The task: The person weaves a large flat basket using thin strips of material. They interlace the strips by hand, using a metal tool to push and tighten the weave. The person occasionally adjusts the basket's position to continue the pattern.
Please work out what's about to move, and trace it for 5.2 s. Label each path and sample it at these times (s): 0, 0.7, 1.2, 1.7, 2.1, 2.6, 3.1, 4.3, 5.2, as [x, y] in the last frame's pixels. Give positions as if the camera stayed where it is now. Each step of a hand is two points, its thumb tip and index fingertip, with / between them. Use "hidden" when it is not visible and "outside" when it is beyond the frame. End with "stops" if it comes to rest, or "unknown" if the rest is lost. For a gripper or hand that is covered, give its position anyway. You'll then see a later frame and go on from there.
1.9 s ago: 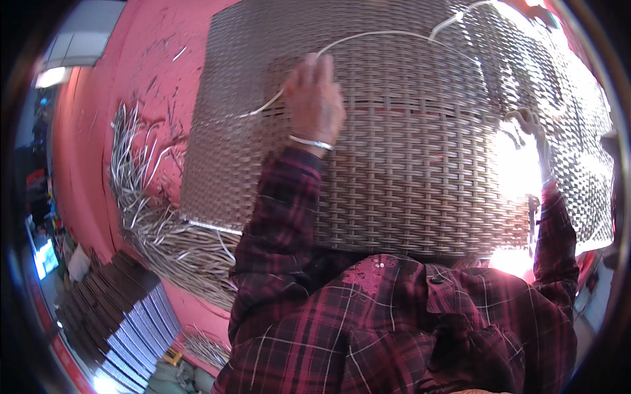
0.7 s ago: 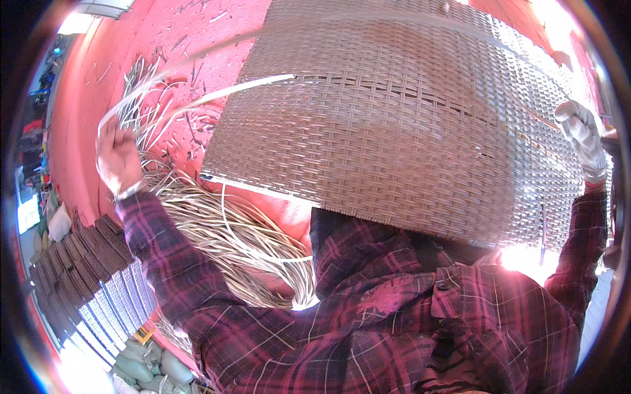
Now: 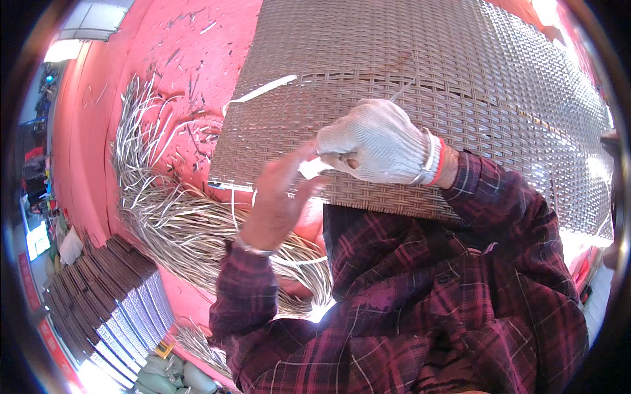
thin flat rattan strip: [311, 165] [343, 159] [188, 133] [319, 76] [364, 75] [278, 76] [278, 70] [278, 61] [284, 78]
pointed metal weaving tool: [554, 201] [554, 201] [547, 190] [541, 169] [534, 146] [379, 100] [345, 65] [329, 69] [330, 70]
left hand: [297, 175]/[298, 156] [312, 172]/[318, 160] [174, 146]/[173, 139] [307, 90]/[312, 79] [346, 79]/[351, 76] [271, 78]/[269, 75] [273, 72]/[272, 69] [275, 65]/[272, 64] [280, 72]/[271, 73]
right hand: [341, 154]/[348, 151] [387, 155]/[397, 150] [549, 201]/[555, 184] [558, 231]/[565, 207] [523, 165]/[514, 135] [404, 109]/[383, 80] [383, 74]/[364, 63] [347, 79]/[332, 67] [343, 78]/[331, 68]

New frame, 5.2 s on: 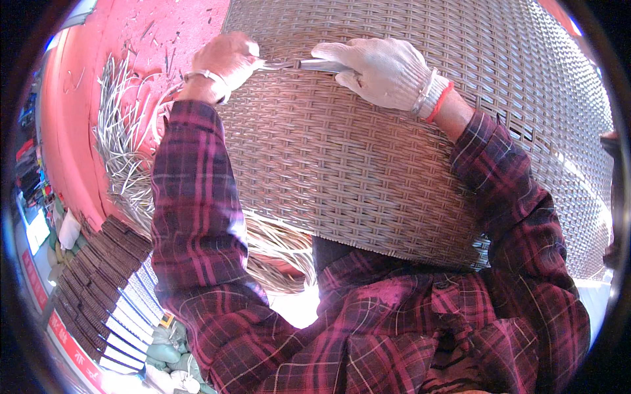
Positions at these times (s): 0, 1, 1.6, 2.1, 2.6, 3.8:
thin flat rattan strip: [266, 65] [271, 68] [281, 65] [289, 64] [341, 49] [292, 66]
pointed metal weaving tool: [325, 66] [328, 66] [330, 65] [328, 65] [397, 66] [358, 70]
left hand: [261, 58]/[250, 58] [265, 64]/[257, 65] [287, 55]/[277, 56] [283, 51]/[286, 40] [330, 55]/[334, 50] [287, 63]/[289, 63]
right hand: [343, 74]/[327, 57] [345, 73]/[324, 51] [345, 71]/[328, 53] [358, 71]/[324, 61] [431, 88]/[407, 57] [382, 81]/[366, 67]

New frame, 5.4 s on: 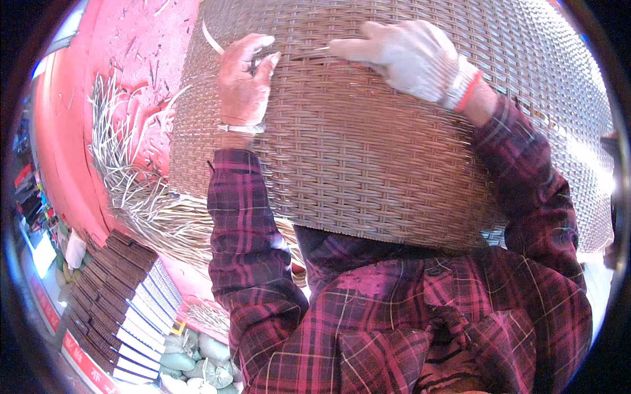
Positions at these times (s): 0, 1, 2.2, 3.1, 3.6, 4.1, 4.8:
thin flat rattan strip: [296, 54] [301, 46] [300, 57] [356, 49] [333, 37] [341, 51] [337, 56]
pointed metal weaving tool: [340, 55] [355, 56] [348, 58] [419, 53] [413, 63] [382, 62] [384, 60]
left hand: [281, 50]/[272, 31] [290, 52]/[291, 53] [295, 57]/[286, 59] [341, 44]/[343, 26] [330, 45]/[328, 46] [331, 53]/[322, 57] [329, 56]/[314, 55]
right hand: [369, 59]/[336, 48] [384, 62]/[363, 48] [364, 66]/[336, 43] [449, 77]/[417, 53] [448, 79]/[426, 54] [400, 71]/[382, 57] [396, 71]/[374, 49]

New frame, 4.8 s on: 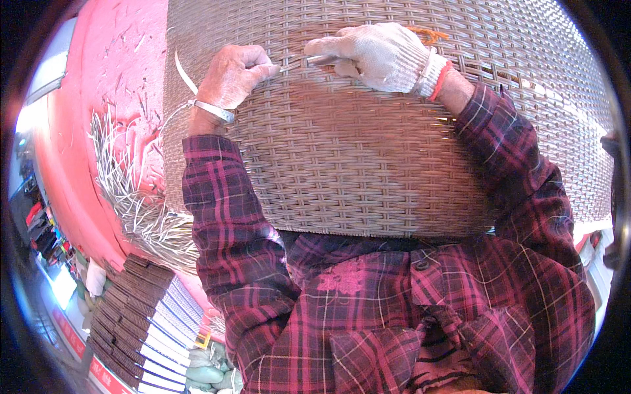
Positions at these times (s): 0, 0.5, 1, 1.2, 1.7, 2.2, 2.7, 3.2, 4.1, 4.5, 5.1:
thin flat rattan strip: [284, 67] [286, 65] [304, 65] [309, 60] [354, 48] [415, 63] [298, 72] [324, 61] [331, 57] [323, 62] [309, 78]
pointed metal weaving tool: [325, 60] [328, 59] [325, 66] [349, 59] [400, 42] [416, 32] [395, 57] [370, 59] stops
left hand: [275, 69]/[263, 71] [280, 64]/[266, 62] [303, 65]/[294, 60] [307, 62]/[305, 45] [339, 57]/[343, 44] [429, 76]/[426, 72] [258, 40]/[264, 39] [309, 65]/[300, 71] [321, 58]/[310, 63] [307, 63]/[297, 64] [313, 62]/[305, 66]
right hand: [339, 68]/[313, 52] [352, 64]/[321, 49] [354, 68]/[322, 59] [377, 66]/[344, 53] [440, 58]/[410, 36] [442, 57]/[423, 27] [431, 62]/[402, 42] [383, 67]/[363, 53] [403, 74]/[382, 51] [400, 71]/[377, 52] [410, 71]/[384, 56]

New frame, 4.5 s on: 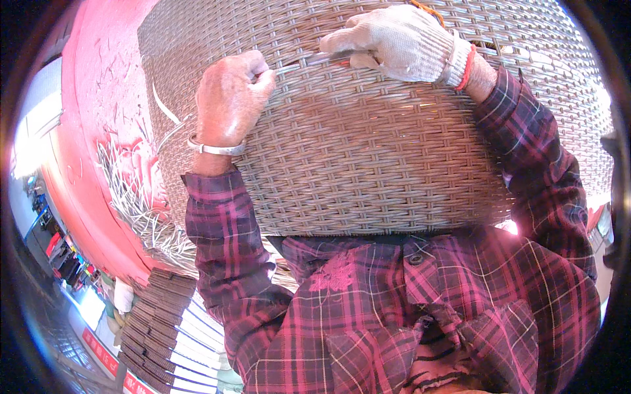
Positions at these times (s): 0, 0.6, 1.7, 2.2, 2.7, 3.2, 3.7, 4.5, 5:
thin flat rattan strip: [284, 70] [276, 88] [295, 62] [307, 23] [316, 41] [313, 58] [319, 56] [377, 41] [362, 43]
pointed metal weaving tool: [333, 56] [333, 58] [377, 31] [391, 39] [369, 47] [356, 49] [372, 47] [446, 36] [420, 41]
left hand: [268, 75]/[259, 77] [275, 72]/[270, 76] [268, 71]/[256, 56] [308, 37]/[310, 35] [304, 52]/[303, 55] [303, 62]/[290, 67] [309, 58]/[309, 53] [370, 40]/[373, 31] [356, 45]/[346, 52]
right hand: [360, 63]/[334, 48] [372, 61]/[342, 50] [431, 47]/[387, 24] [436, 50]/[413, 27] [418, 47]/[411, 38] [387, 62]/[376, 51] [396, 55]/[387, 42] [475, 41]/[454, 30] [451, 48]/[453, 46]

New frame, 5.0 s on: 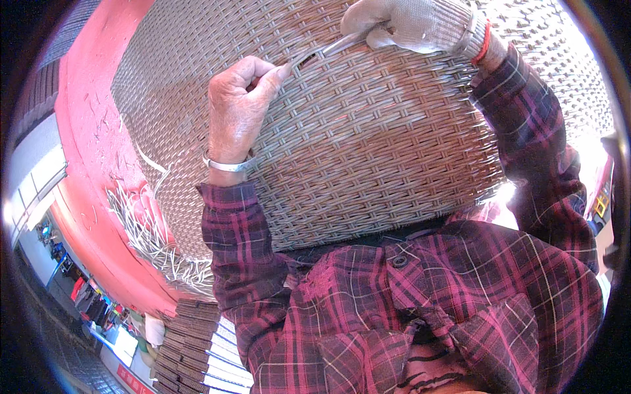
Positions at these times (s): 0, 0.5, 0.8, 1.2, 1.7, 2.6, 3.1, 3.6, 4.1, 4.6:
thin flat rattan strip: [296, 63] [313, 57] [307, 61] [306, 54] [333, 48] outside outside [340, 34] [340, 57] [338, 45]
pointed metal weaving tool: [348, 41] [345, 43] [349, 39] [360, 35] [382, 37] [402, 30] [411, 27] [409, 28] [390, 31] [387, 31]
left hand: [289, 67]/[284, 76] [309, 60]/[295, 64] [294, 68]/[297, 66] [307, 59]/[299, 46] [326, 50]/[335, 34] [494, 35]/[492, 24] [303, 0]/outside [326, 40]/[317, 48] [324, 58]/[314, 68] [330, 43]/[316, 49]
right hand: [383, 37]/[384, 34] [358, 43]/[361, 31] [365, 44]/[366, 33] [385, 42]/[376, 32] [408, 43]/[405, 35] [465, 12]/outside [450, 37]/[430, 10] [446, 24]/[437, 17] [415, 35]/[401, 29] [412, 35]/[395, 24]

